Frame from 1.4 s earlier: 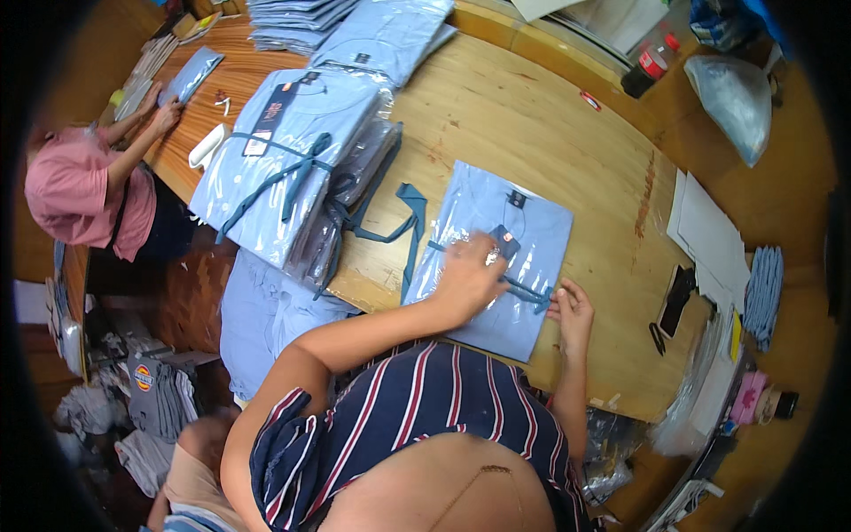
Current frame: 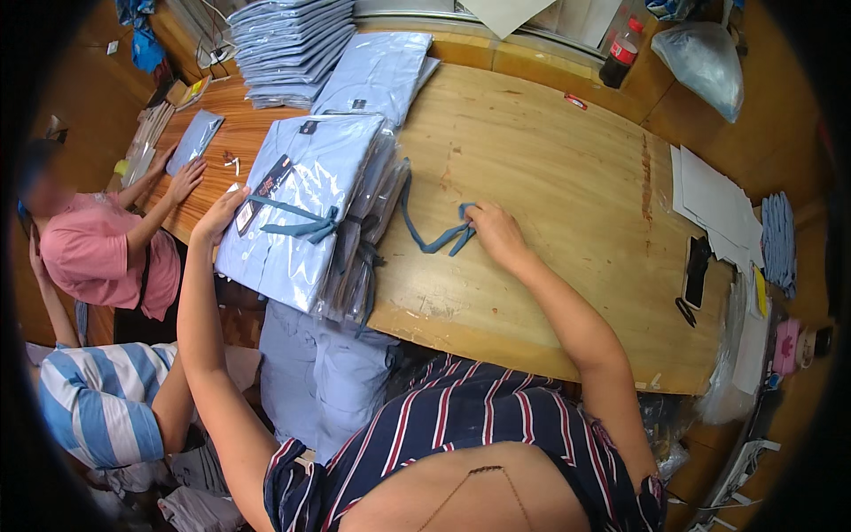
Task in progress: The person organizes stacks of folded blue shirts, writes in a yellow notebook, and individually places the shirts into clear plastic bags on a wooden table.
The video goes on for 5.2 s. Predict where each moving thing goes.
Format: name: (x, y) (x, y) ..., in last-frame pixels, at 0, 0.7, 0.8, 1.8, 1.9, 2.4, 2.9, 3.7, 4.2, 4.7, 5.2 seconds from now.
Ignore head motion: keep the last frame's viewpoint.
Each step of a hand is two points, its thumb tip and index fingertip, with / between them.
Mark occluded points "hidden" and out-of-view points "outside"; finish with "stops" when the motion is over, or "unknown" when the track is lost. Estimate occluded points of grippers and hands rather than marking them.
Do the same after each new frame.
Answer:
bundle of bagged blue shirts tied with a bow: (298, 210) (288, 206) (292, 202) (325, 151) (373, 173) (348, 194) (325, 214) stops
tied bundle of bagged blue shirts: (362, 219) (344, 221) (349, 218) (600, 392) (616, 466) outside (436, 520) hidden hidden hidden hidden
loose teal fabric strip: (449, 234) (481, 210) stops
left hand: (246, 188)/(255, 195) (242, 202)/(250, 198) (239, 207)/(249, 204) (365, 187)/(368, 153) (431, 219)/(444, 187) (614, 432)/(647, 430) (564, 415)/(602, 408) (673, 313)/(694, 284) (770, 262)/(760, 255) (787, 249)/(767, 251) (778, 248)/(763, 233)
right hand: (470, 233)/(458, 219) (346, 222)/(349, 217) (346, 225)/(353, 220) (602, 477)/(624, 431) (587, 530)/(612, 499) outside outside (737, 426)/(740, 421) (797, 275)/(795, 284) (784, 269)/(773, 279) (788, 277)/(782, 272)

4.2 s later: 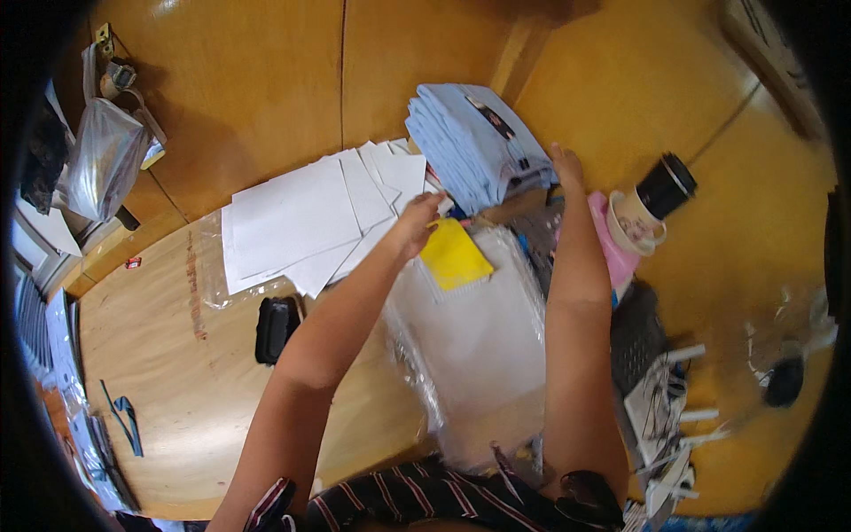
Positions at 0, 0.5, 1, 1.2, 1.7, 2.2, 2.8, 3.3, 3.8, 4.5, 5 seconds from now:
stack of folded unbagged shirts: (476, 144) (479, 146) (466, 141) (436, 141) (165, 421) (122, 432) stops
folded blue shirt with tag: hidden hidden hidden hidden hidden (114, 430) (111, 436) (105, 443) (105, 434) (212, 459) (218, 455)
left hand: (443, 194)/(434, 193) (472, 144)/(460, 169) (450, 161)/(425, 160) (411, 170)/(379, 164) (164, 463)/(160, 439) (122, 467)/(111, 459) (123, 467)/(118, 471) (113, 473)/(103, 465) (107, 462)/(108, 462) (216, 496)/(185, 478) (221, 452)/(193, 424)
right hand: (549, 142)/(560, 151) (529, 151)/(529, 170) (525, 162)/(514, 165) (516, 167)/(503, 165) (224, 451)/(230, 416) (151, 435)/(164, 407) (112, 361)/(118, 361) (145, 457)/(137, 430) (128, 449)/(122, 432) (281, 435)/(288, 412) (225, 384)/(233, 349)

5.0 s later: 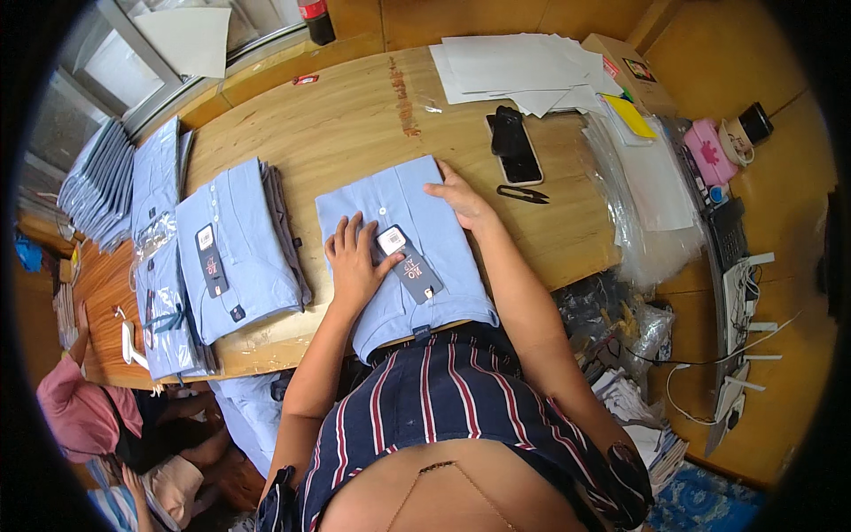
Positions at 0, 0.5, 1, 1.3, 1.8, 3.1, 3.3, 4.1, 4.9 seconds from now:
smartphone: (517, 156) (512, 145) (575, 162) stops
small black case: (507, 130) (511, 128) (571, 136) stops
black thread snips: (523, 194) (523, 194) (523, 194) (523, 194) (567, 211) (594, 209) stops
clear plastic bag: hidden hidden hidden (656, 201) (720, 184) (507, 189) (510, 189) (502, 177) (510, 195)
white paper sheet: hidden hidden hidden (682, 190) (719, 171) (575, 162) (580, 165) hidden hidden
left hand: (399, 258)/(373, 223) (379, 239)/(360, 221) (373, 217)/(358, 181) (424, 217)/(416, 181) (568, 238)/(552, 199) (546, 232)/(559, 214) (544, 248)/(560, 219) unknown
right hand: (425, 182)/(433, 156) (501, 162)/(511, 141) (597, 192)/(612, 167) (650, 243)/(653, 245) (758, 217)/(756, 211) (567, 250)/(565, 236) (567, 249)/(567, 241) (571, 262)/(576, 251) (552, 281)/(550, 277)

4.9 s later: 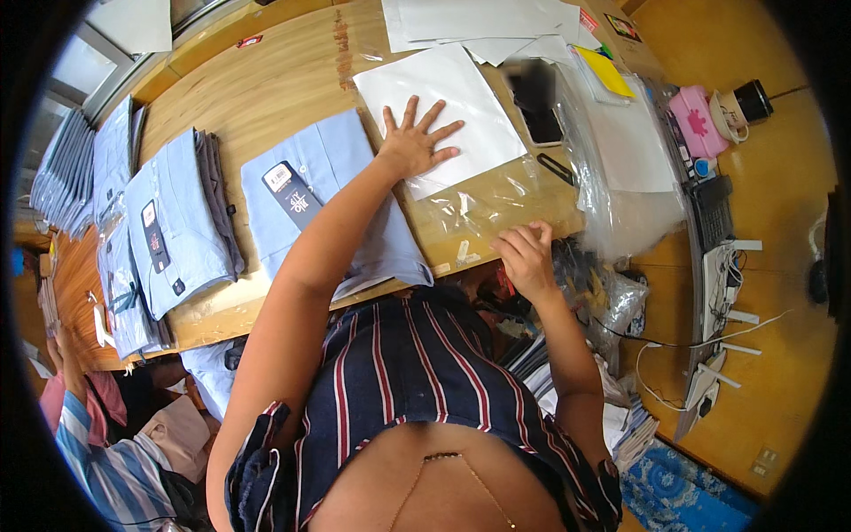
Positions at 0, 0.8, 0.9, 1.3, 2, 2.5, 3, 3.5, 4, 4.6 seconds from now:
clear plastic bag: (452, 149) (468, 166) (477, 185) (493, 207) (287, 169) (313, 169) (263, 102) (176, 12) (262, 53) (284, 73)
white paper sheet: hidden (460, 149) (470, 168) (504, 211) (519, 28) (507, 19) stops
right hand: (501, 246)/(498, 241) (538, 250)/(534, 244) (543, 254)/(539, 249) (556, 262)/(564, 252) (505, 89)/(539, 83) (358, 102)/(353, 101) outside/(316, 3) outside (355, 82)/(348, 77) (354, 93)/(358, 84)

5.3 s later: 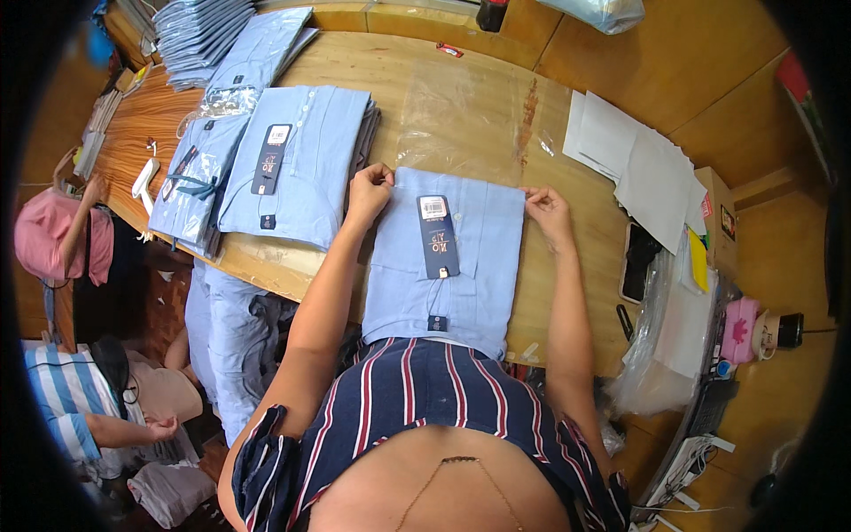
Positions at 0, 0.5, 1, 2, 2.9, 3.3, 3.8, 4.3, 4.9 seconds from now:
folded blue shirt with tag: (445, 261) (445, 261) (446, 272) hidden (499, 259) (608, 262) (534, 163) (493, 203) (497, 198)
clear plastic bag: (472, 122) (463, 156) (446, 259) (467, 260) (504, 265) (604, 248) (539, 150) (488, 217) (496, 198)
left hand: (386, 186)/(389, 185) (379, 217)/(378, 217) (355, 336)/(356, 338) unknown
right hand: (526, 203)/(532, 201) (522, 245)/(528, 246) (496, 369)/(502, 371) (520, 326)/(515, 304) (554, 362)/(566, 346) (613, 325)/(643, 281) (618, 165)/(618, 158) (530, 293)/(531, 289) (554, 237)/(550, 240)

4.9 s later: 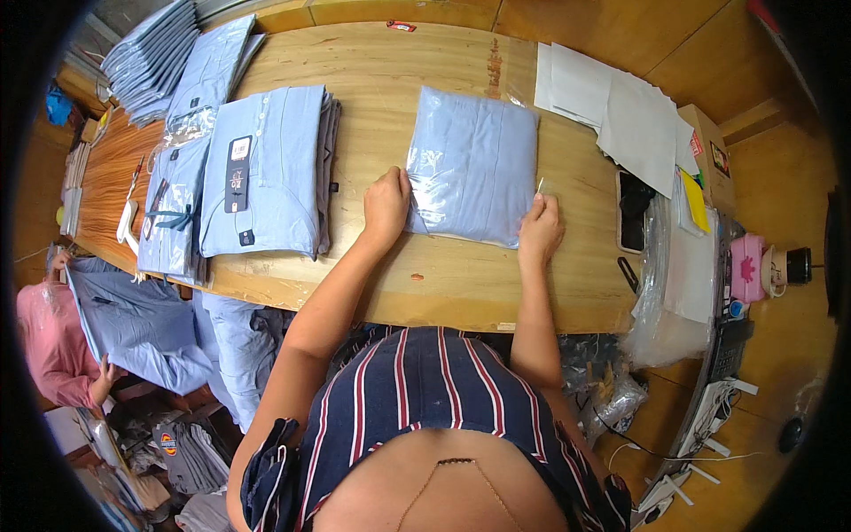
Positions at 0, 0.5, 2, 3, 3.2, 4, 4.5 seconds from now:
folded blue shirt with tag: (472, 168) (472, 167) (475, 227) (472, 227) (474, 236) (336, 26) (336, 26)
clear plastic bag: (472, 168) (472, 167) (475, 227) (472, 227) (474, 236) (336, 26) (336, 26)
left hand: (405, 171)/(397, 186) (390, 174)/(393, 161) (457, 166)/(437, 139) (486, 199)/(483, 167) (395, 190)/(389, 153) (233, 225)/(214, 225) (248, 213)/(229, 213)
right hand: (539, 197)/(536, 201) (555, 205)/(562, 177) (537, 171)/(558, 153) (495, 183)/(509, 162) (512, 192)/(513, 174) (345, 76)/(351, 72) (354, 105)/(345, 109)

